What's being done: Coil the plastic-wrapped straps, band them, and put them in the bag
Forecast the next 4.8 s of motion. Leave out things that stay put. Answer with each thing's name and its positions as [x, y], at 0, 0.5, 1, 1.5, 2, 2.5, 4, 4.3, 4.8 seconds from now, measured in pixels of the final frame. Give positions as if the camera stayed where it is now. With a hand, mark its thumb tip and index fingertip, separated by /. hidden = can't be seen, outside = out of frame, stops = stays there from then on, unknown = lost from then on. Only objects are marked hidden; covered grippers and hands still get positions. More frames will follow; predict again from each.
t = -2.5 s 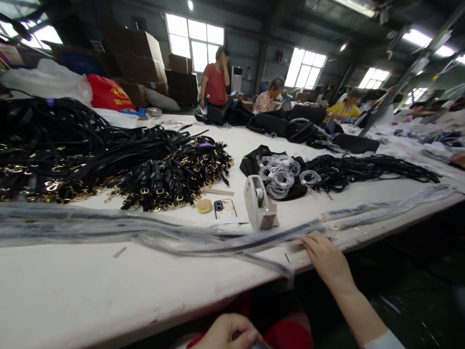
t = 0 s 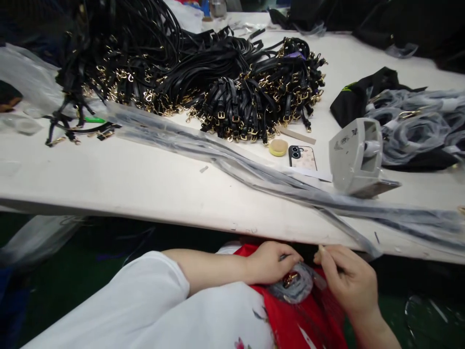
coiled plastic-wrapped strap: [292, 282] [295, 294] [296, 292] [299, 296] [295, 299] [302, 307] [307, 317] [302, 240] [288, 297]
white-and-tan paper band: [320, 254] [317, 246] [315, 238] [312, 230] [306, 279] [315, 281] [314, 290] [319, 208] [422, 215]
tan paper strip: [320, 254] [317, 246] [314, 238] [311, 229] [302, 274] [310, 276] [308, 283] [307, 198] [317, 173]
left hand: [300, 259]/[304, 263] [305, 275]/[308, 276] [304, 273]/[308, 279] [307, 276]/[316, 282] [304, 267]/[301, 286] [315, 275]/[302, 294] [318, 286]/[295, 306] [310, 209]/[298, 228] [307, 259]/[298, 267]
right hand: [315, 252]/[312, 262] [275, 257]/[278, 259] [280, 254]/[279, 254] [327, 247]/[318, 230] [323, 300]/[312, 271] [361, 321]/[337, 294] [342, 307]/[338, 317] [348, 226]/[340, 230] [408, 214]/[410, 208]

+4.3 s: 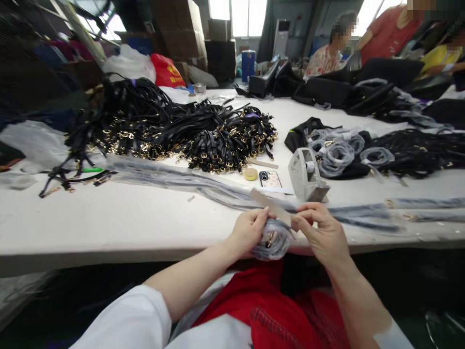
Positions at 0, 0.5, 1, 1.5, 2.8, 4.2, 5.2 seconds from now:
coiled plastic-wrapped strap: [271, 239] [270, 299] [277, 312] [278, 314] [278, 313] [279, 309] [284, 319]
white-and-tan paper band: [277, 210] [322, 198] [320, 259] [317, 335] outside outside [295, 331]
tan paper strip: [272, 207] [276, 187] stops
left hand: [270, 212]/[269, 232] [278, 256]/[279, 272] [280, 273]/[284, 286] [280, 278]/[285, 286] [279, 278]/[284, 285] [281, 281]/[285, 286] [286, 298]/[293, 295]
right hand: [293, 217]/[294, 224] [314, 198]/[318, 196] unknown

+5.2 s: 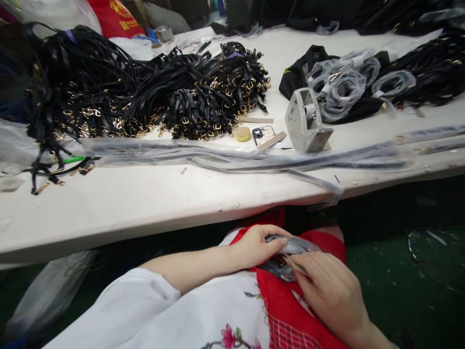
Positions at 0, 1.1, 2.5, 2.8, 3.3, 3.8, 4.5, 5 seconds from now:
coiled plastic-wrapped strap: [286, 258] [297, 253] [300, 248] [299, 249] [299, 257] [315, 233] [324, 234] [324, 229]
white-and-tan paper band: [296, 266] [307, 235] [314, 222] [308, 222] [315, 233] [345, 219] [355, 219] [360, 219]
left hand: [287, 242]/[294, 239] [311, 242]/[302, 240] [317, 218]/[307, 221] [311, 218]/[302, 223] [318, 230]/[309, 234] [322, 244]/[319, 236] [321, 252]/[317, 248] [324, 249]/[319, 235]
right hand: [295, 264]/[292, 264] [304, 229]/[300, 232] [295, 256]/[287, 247] [297, 257]/[288, 253] [307, 242]/[295, 235] [341, 226]/[330, 233] [351, 224]/[335, 234] [354, 224]/[338, 231]

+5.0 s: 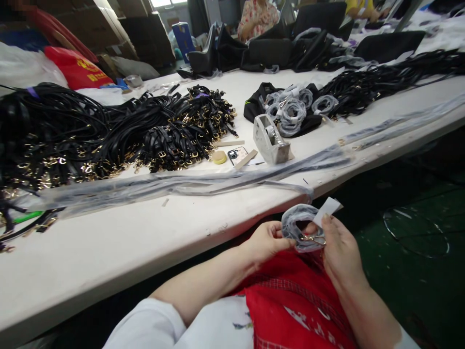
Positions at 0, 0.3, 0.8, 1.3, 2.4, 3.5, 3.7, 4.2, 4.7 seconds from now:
coiled plastic-wrapped strap: [303, 228] [306, 230] [298, 235] [297, 247] [293, 248] [277, 233] [266, 225] [273, 226] [281, 220]
white-and-tan paper band: [327, 211] [324, 211] [316, 214] [306, 224] [301, 241] [282, 232] [268, 222] [271, 229] [279, 223]
left hand: [304, 245]/[301, 234] [304, 249]/[303, 240] [291, 221]/[288, 225] [301, 231]/[304, 222] [299, 255]/[300, 255] [285, 229]/[285, 222] [271, 219]/[272, 214] [273, 227]/[274, 219] [281, 219]/[278, 214]
right hand: [324, 216]/[315, 227] [322, 213]/[316, 226] [313, 221]/[308, 234] [303, 228]/[294, 226] [299, 240]/[296, 237] [303, 236]/[293, 221] [308, 183]/[306, 172] [277, 140]/[278, 145] [285, 155]/[287, 162]

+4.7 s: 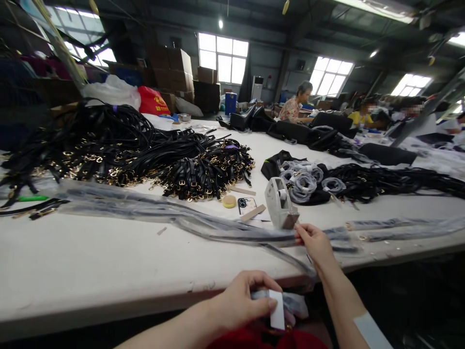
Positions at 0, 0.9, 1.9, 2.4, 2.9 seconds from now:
coiled plastic-wrapped strap: [280, 305] [267, 280] [292, 279] [298, 296] [294, 288]
white-and-tan paper band: [277, 309] [271, 278] [292, 288] [303, 316] [296, 304]
left hand: [282, 305]/[277, 295] [271, 276]/[270, 265] [298, 305]/[298, 283] [309, 336]/[312, 311] [292, 320]/[301, 299]
right hand: [294, 224]/[294, 231] [279, 290]/[277, 299] [282, 291]/[280, 282] [283, 304]/[291, 305] [302, 310]/[297, 290]

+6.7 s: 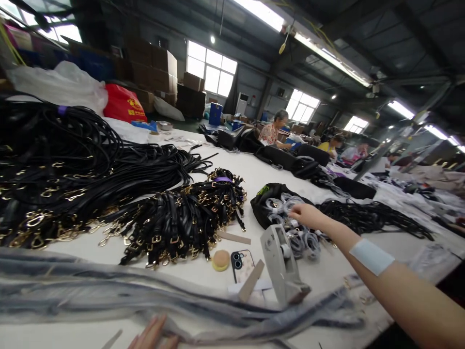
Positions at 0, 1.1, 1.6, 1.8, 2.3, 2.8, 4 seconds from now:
banded plastic-wrapped strap coil: [310, 245] [310, 245] [310, 245] [310, 245] [315, 284] hidden hidden
banded plastic-wrapped strap coil: [326, 229] [326, 229] [326, 229] [326, 229] [326, 229] [322, 226] [304, 239]
right hand: [286, 216]/[292, 219] [283, 202]/[284, 197] [291, 247]/[290, 239] [289, 247]/[293, 247] [312, 287]/[301, 260] [320, 221]/[320, 216] [309, 234]/[312, 234]

